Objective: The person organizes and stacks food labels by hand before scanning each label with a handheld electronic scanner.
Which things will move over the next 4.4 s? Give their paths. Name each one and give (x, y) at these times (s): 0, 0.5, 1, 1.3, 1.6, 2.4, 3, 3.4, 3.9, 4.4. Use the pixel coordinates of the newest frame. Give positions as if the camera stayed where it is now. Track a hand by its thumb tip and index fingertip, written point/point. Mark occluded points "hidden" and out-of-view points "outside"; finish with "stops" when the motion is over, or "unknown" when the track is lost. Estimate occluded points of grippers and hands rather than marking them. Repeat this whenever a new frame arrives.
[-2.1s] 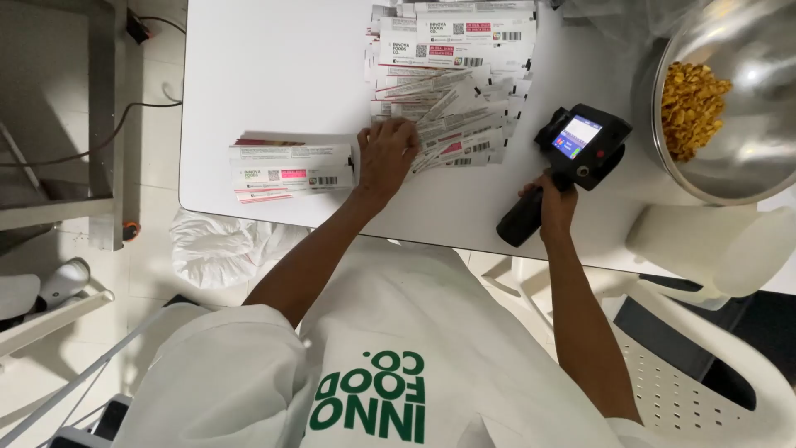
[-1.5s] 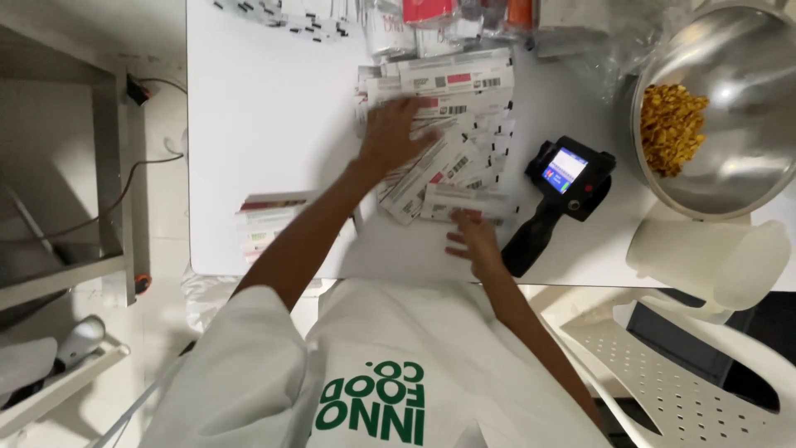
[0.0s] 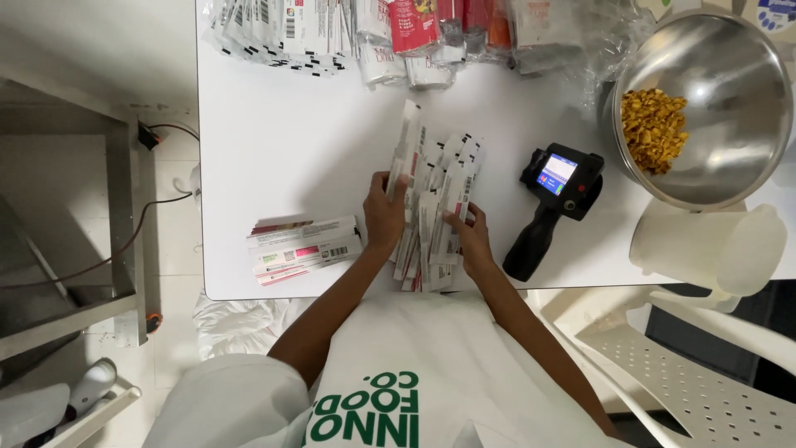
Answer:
large bundle of red and white labels: (435, 209) (433, 214) (437, 212) (440, 218) (448, 216) (470, 201) (475, 231) (481, 229) (466, 242) (477, 204)
left hand: (404, 171)/(400, 178) (429, 192)/(394, 184) (426, 206)/(423, 205) (462, 221)/(403, 198) (469, 232)/(418, 200) (446, 249)/(430, 169) (450, 229)/(453, 208) (478, 354)/(511, 251) (474, 149)/(498, 119) (470, 235)/(448, 184)
right hand: (442, 208)/(470, 205) (439, 218)/(466, 203) (448, 212)/(469, 203) (464, 205)/(462, 209) (470, 207)/(467, 209) (456, 246)/(469, 203) (480, 239)/(456, 231) (517, 215)/(503, 220) (483, 233)/(476, 224) (483, 172)/(472, 167)

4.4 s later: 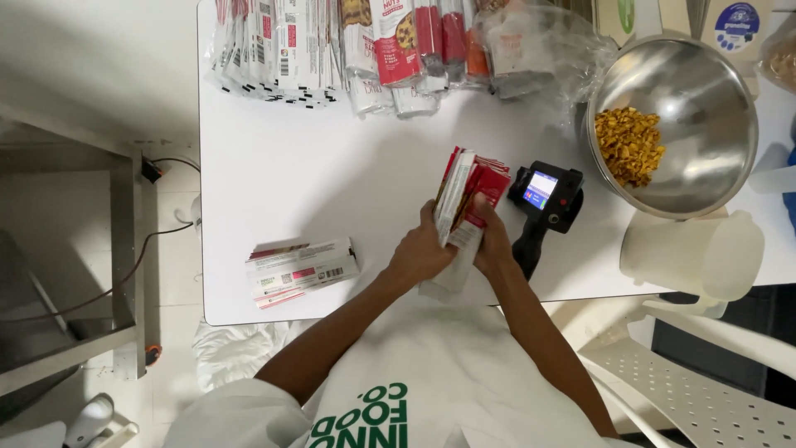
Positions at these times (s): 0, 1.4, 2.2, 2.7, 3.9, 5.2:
large bundle of red and white labels: (463, 218) (478, 209) (470, 236) (452, 258) (430, 263) (361, 137)
clear plastic bag: hidden (484, 103) (419, 170) (430, 161) (418, 207) (359, 120)
left hand: (457, 247)/(435, 200) (464, 101)/(461, 102) (426, 202)/(406, 190) (395, 212)/(403, 197) (383, 212)/(387, 208) (366, 173)/(322, 136)
right hand: (466, 187)/(457, 184) (447, 215)/(460, 187) (455, 246)/(446, 232) (424, 287)/(425, 244) (401, 300)/(413, 223) (398, 209)/(396, 195)

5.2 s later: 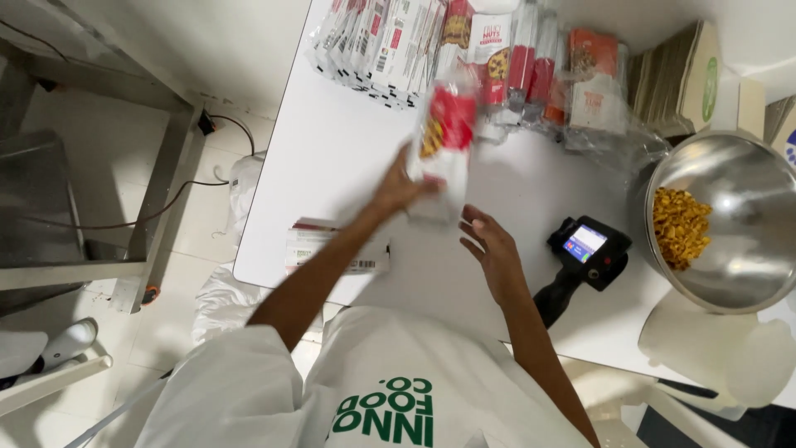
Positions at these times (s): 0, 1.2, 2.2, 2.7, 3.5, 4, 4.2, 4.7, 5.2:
black handheld scanner: (582, 260) (582, 260) (571, 297) (503, 311) (549, 308) (535, 304) (544, 306) (550, 305) (540, 303)
large bundle of red and white labels: (444, 147) (488, 120) stops
small stack of white labels: (336, 248) (383, 265) (470, 316) (439, 317) (471, 355) stops
clear plastic bag: (448, 131) (488, 120) stops
white barcode label: hidden hidden hidden (443, 303) (411, 245) stops
white barcode label: hidden hidden hidden hidden (471, 275) (423, 246) (423, 246) hidden hidden
white barcode label: hidden hidden hidden hidden hidden (468, 275) (453, 243) (417, 244) hidden
white barcode label: hidden hidden hidden hidden hidden hidden hidden (473, 258) (417, 242)
left hand: (446, 179)/(411, 135) (386, 292)/(388, 241) (438, 286)/(435, 271) (435, 279)/(434, 276) (444, 278)/(441, 270) (440, 283)/(441, 276) (420, 271)/(418, 254) (440, 285)/(438, 281) (437, 288)/(440, 280)
right hand: (474, 219)/(467, 207) (557, 285)/(557, 287) (547, 316)/(549, 317) (494, 336)/(502, 337) (534, 330)/(537, 337) (520, 331)/(531, 330) (520, 336)/(534, 329) (531, 333)/(540, 334) (526, 328)/(535, 329)

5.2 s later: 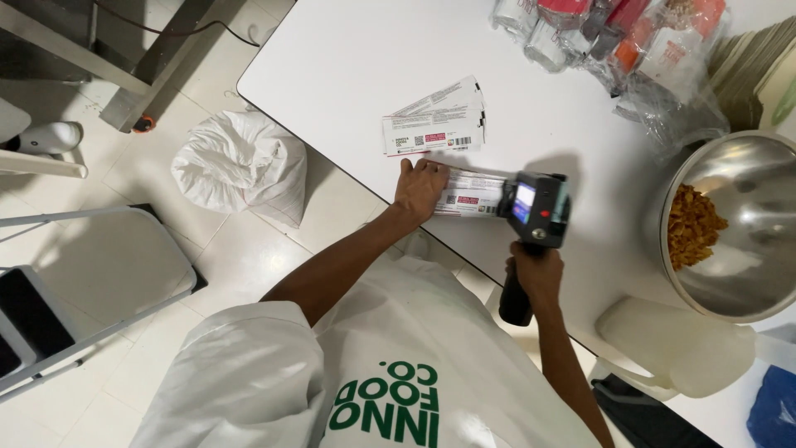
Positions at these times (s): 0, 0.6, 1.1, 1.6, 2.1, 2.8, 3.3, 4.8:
black handheld scanner: (534, 223) (551, 233) (554, 229) (551, 232) (492, 210) (546, 230) (503, 222) (501, 230)
white barcode label: (468, 193) (435, 134) (434, 133) (461, 137) (446, 191) hidden hidden hidden
left hand: (433, 191)/(439, 183) (400, 144)/(397, 130) (404, 148)/(399, 135) (423, 156)/(421, 147) (432, 187)/(435, 181) (436, 199)/(439, 185) (441, 191)/(443, 177) (436, 201)/(439, 185)
right hand: (507, 248)/(514, 256) (522, 256)/(522, 259) (521, 251)/(524, 248) (521, 256)/(522, 258) (473, 239)/(477, 242) (513, 253)/(515, 249) (474, 249)/(483, 252) (478, 256)/(484, 262)

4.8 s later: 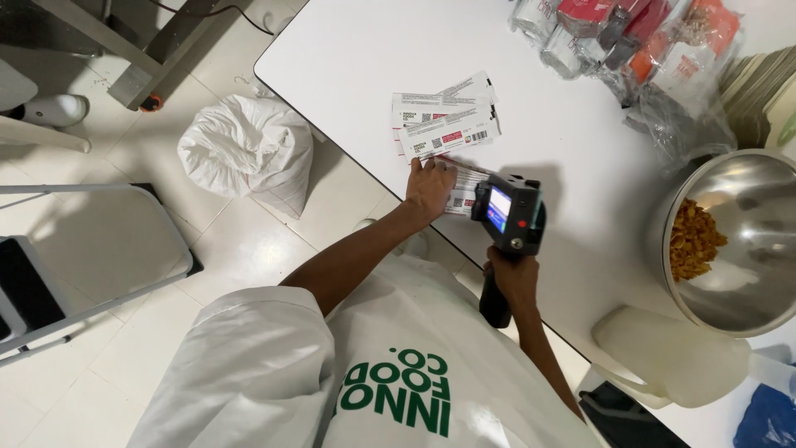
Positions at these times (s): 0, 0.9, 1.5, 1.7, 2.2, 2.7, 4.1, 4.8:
black handheld scanner: (509, 228) (531, 227) (539, 229) (520, 228) (536, 229) (545, 226) (503, 218) (532, 220)
left hand: (445, 196)/(449, 181) (443, 193)/(451, 187) (444, 193)/(448, 182) (439, 171)/(442, 155) (436, 167)/(441, 148) (436, 167)/(440, 151) (483, 149)/(468, 126) (419, 104)/(437, 109)
right hand: (483, 253)/(489, 259) (497, 251)/(507, 256) (503, 252)/(510, 259) (491, 254)/(499, 261) (500, 254)/(511, 257) (507, 251)/(517, 257) (482, 246)/(489, 251) (496, 247)/(499, 241)

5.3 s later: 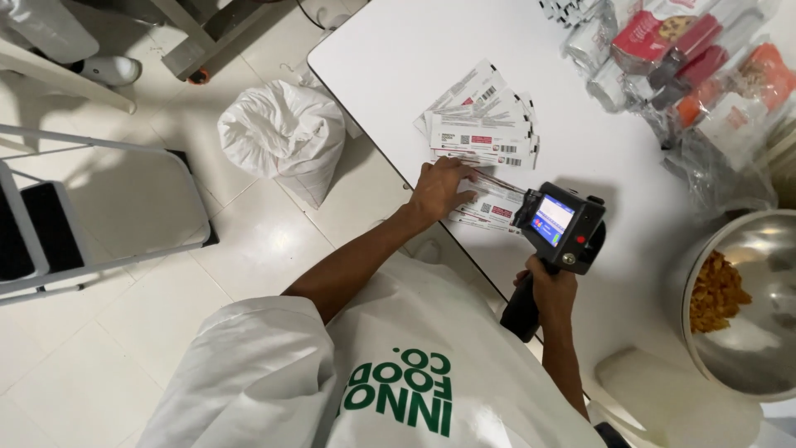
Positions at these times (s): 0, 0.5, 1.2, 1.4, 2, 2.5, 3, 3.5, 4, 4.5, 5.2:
black handheld scanner: (557, 239) (557, 245) (574, 254) (533, 241) (529, 236) (534, 237) (547, 240) (571, 249) (584, 251) (541, 241) (530, 242)
left hand: (472, 196)/(473, 182) (477, 200)/(478, 191) (468, 200)/(473, 196) (476, 205)/(483, 183) (471, 204)/(481, 180) (477, 189)/(485, 171) (469, 181)/(475, 162) (467, 176)/(474, 155) (474, 198)/(479, 191) (474, 203)/(484, 182) (473, 209)/(482, 190)
right hand: (513, 264)/(521, 264) (522, 268)/(529, 275) (529, 274)/(538, 281) (504, 265)/(511, 270) (500, 262)/(509, 264) (505, 262)/(513, 262) (518, 263)/(520, 268) (529, 269)/(537, 276) (540, 269)/(549, 277) (507, 263)/(515, 269) (507, 264)/(508, 272)

